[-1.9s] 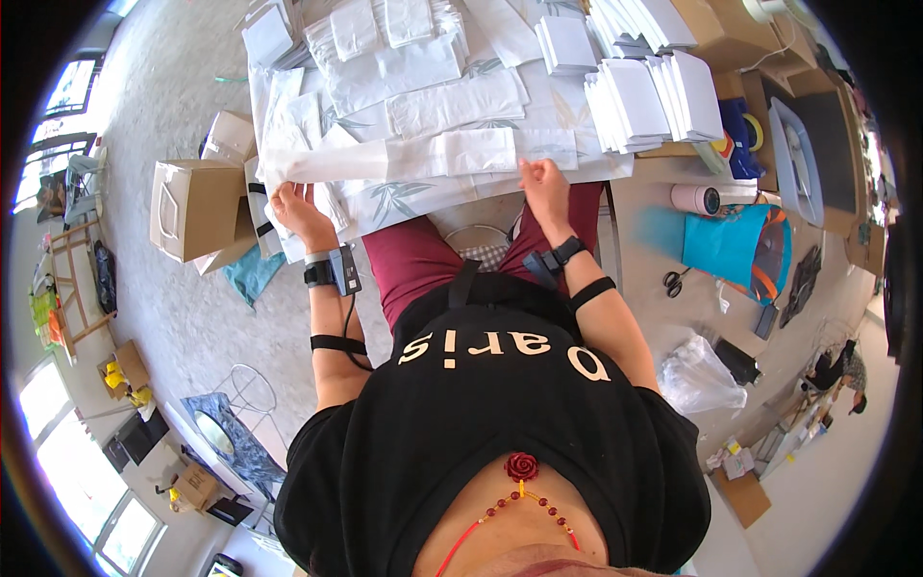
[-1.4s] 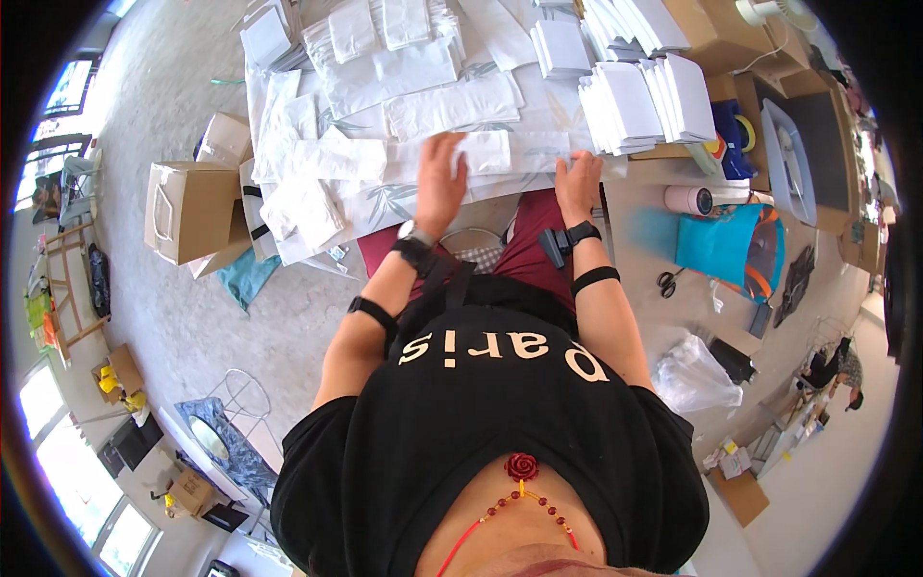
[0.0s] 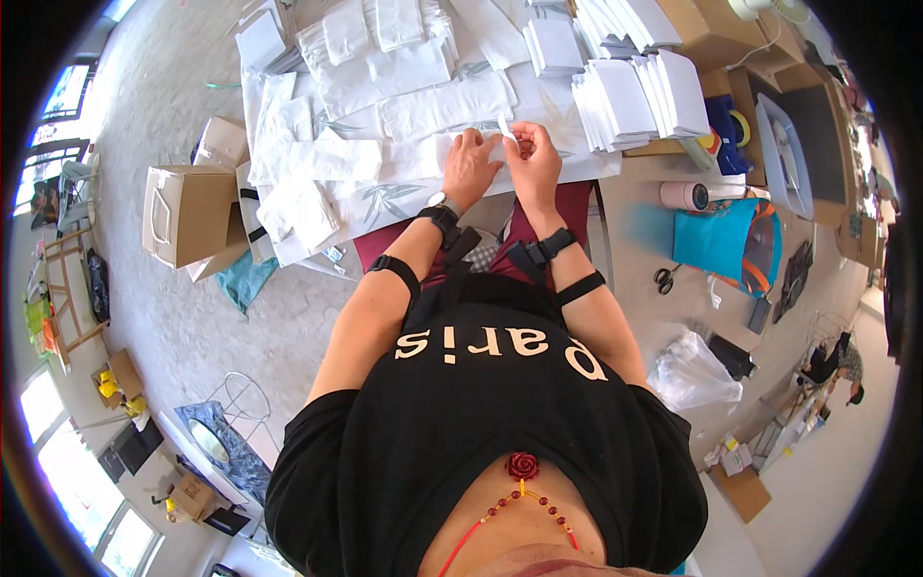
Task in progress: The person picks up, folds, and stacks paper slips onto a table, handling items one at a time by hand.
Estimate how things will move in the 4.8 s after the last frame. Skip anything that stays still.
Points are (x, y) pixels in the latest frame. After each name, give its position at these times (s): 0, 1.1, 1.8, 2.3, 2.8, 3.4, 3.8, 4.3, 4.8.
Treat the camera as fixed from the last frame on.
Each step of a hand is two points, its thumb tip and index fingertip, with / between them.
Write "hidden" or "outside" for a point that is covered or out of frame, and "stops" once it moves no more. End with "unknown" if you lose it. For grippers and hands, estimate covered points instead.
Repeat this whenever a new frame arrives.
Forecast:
long white paper strip: (381, 160) (381, 160) (381, 160) (381, 160) (381, 160) (366, 159) (351, 168) (412, 137) (470, 145)
long white paper strip: (506, 137) (476, 149) (475, 149) (473, 148) (438, 159) (438, 159) (438, 159) (438, 159) hidden
left hand: (496, 163)/(500, 137) (446, 147)/(438, 151) (444, 152)/(433, 158) (443, 157)/(429, 156) (397, 144)/(379, 138) (291, 168)/(282, 172) (333, 129)/(321, 129) (430, 166)/(368, 132) (412, 178)/(405, 162)
right hand: (505, 140)/(514, 127) (508, 145)/(509, 139) (497, 145)/(495, 136) (498, 162)/(494, 135) (504, 169)/(498, 134) (506, 168)/(500, 131) (440, 152)/(458, 120) (475, 99)/(473, 100) (552, 127)/(547, 128)

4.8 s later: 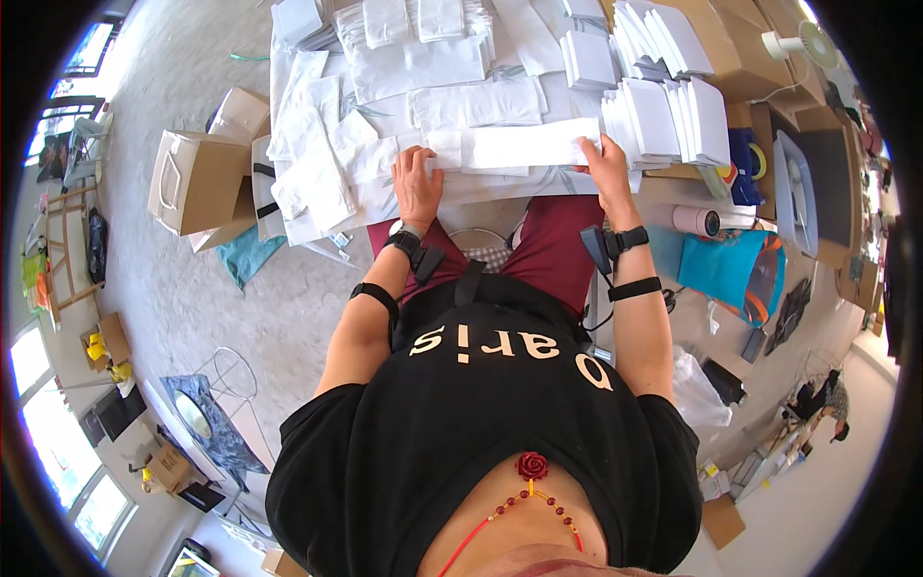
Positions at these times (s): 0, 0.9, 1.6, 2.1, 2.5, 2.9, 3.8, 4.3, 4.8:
long white paper strip: (498, 146) (500, 152) (500, 153) (555, 156) stops
long white paper strip: hidden hidden hidden (449, 149) (441, 149) (452, 145) (496, 149) (501, 149) (504, 139)
left hand: (435, 171)/(430, 155) (437, 172)/(434, 160) (438, 172)/(436, 159) (435, 167)/(431, 157) (431, 154)/(425, 149) (452, 152)/(449, 146) (457, 140)/(462, 137) (497, 187)/(485, 142) (488, 184)/(485, 147)
right hand: (580, 138)/(575, 139) (579, 156)/(582, 155) (535, 147)/(539, 134) (472, 156)/(471, 143) (467, 161)/(465, 138) (463, 165)/(462, 136) (515, 149)/(525, 137) (517, 151)/(525, 137) (498, 160)/(495, 151)

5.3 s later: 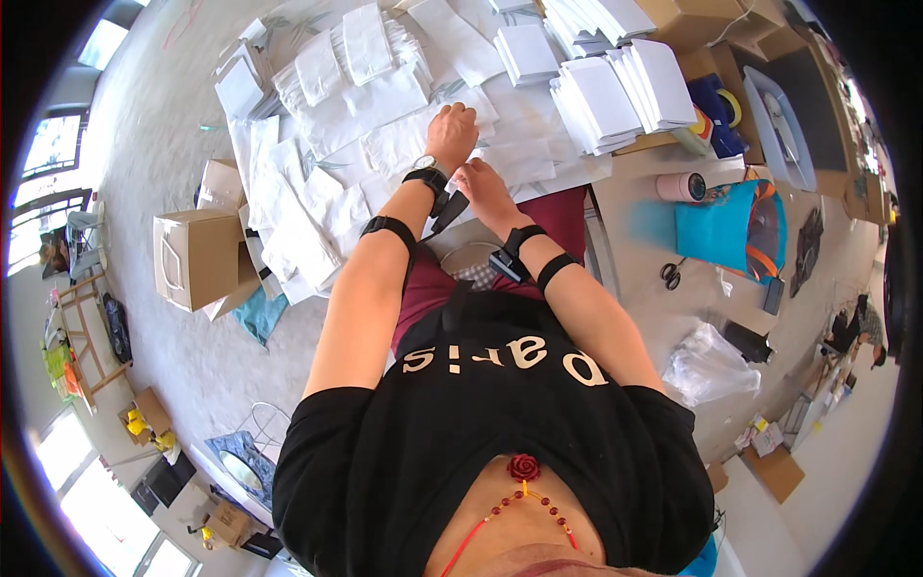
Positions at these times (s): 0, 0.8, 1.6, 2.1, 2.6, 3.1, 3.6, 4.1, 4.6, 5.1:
long white paper strip: (421, 136) (404, 139) (401, 217) (403, 223) (407, 222) (410, 221) (404, 210) (413, 205) stops
left hand: (473, 126)/(470, 122) (402, 112)/(402, 110) (404, 175)/(400, 164) (403, 177)/(401, 173) (407, 179)/(405, 175) (408, 174)/(404, 171) (388, 176)/(384, 173) (356, 222)/(356, 220) (394, 221)/(372, 228) (386, 221)/(370, 221)
right hand: (460, 179)/(458, 177) (460, 183)/(456, 177) (413, 170)/(414, 156) (412, 181)/(411, 170) (413, 172)/(415, 165) (418, 172)/(419, 167) (429, 170)/(430, 166) (472, 165)/(472, 163) (497, 167)/(500, 168) (495, 180)/(501, 171)

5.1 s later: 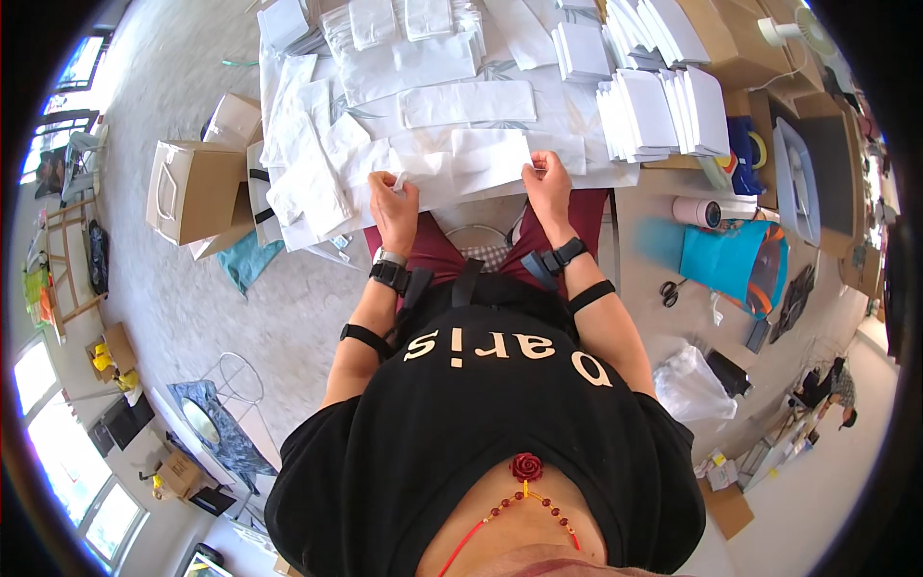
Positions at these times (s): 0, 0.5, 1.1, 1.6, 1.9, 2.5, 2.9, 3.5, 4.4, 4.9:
long white paper strip: (562, 150) (562, 150) (562, 150) (562, 150) (562, 150) (551, 148) (535, 147) (516, 137) (497, 148) (491, 148)
long white paper strip: (454, 163) (451, 147) (452, 148) (445, 147) (432, 146) stops
left hand: (407, 182)/(391, 179) (391, 147)/(370, 145) (391, 147)/(373, 144) (375, 150)/(354, 143) (486, 151)/(494, 137) (517, 161)/(518, 137) (519, 163)/(522, 136) (473, 135)/(476, 144) (458, 142)/(451, 144) (457, 145)/(450, 149)
right hand: (525, 164)/(532, 157) (516, 157)/(527, 150) (518, 158)/(531, 148) (522, 158)/(537, 150) (574, 157)/(592, 153) (579, 149)/(585, 150) (538, 139)/(546, 134) (481, 150)/(485, 141) (520, 148)/(520, 136) (518, 156)/(517, 135)

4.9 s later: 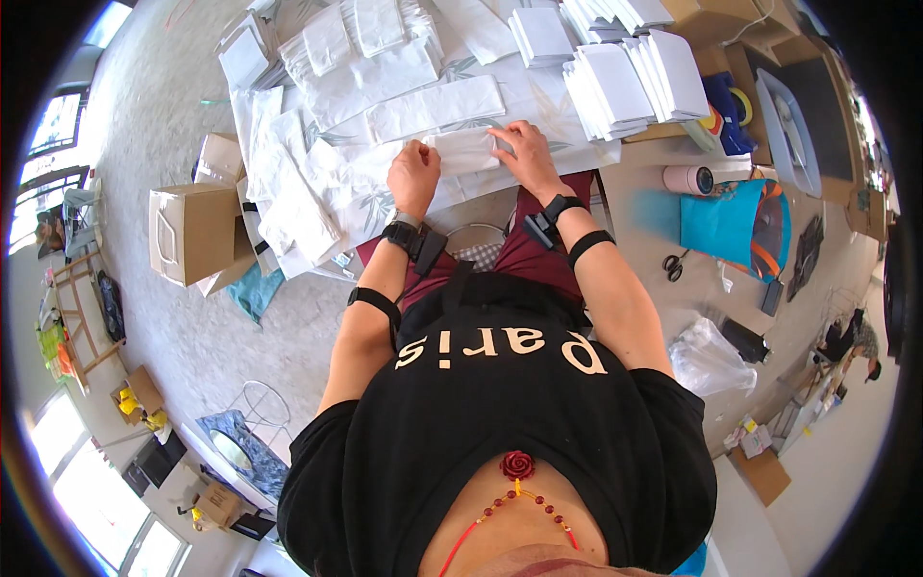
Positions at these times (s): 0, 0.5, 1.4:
long white paper strip: (461, 150) (435, 160) (435, 160)
left hand: (432, 151)/(426, 156) (343, 161)/(320, 161) (386, 137)/(366, 129)
right hand: (495, 152)/(490, 131) (495, 162)/(490, 130) (403, 149)/(419, 134)

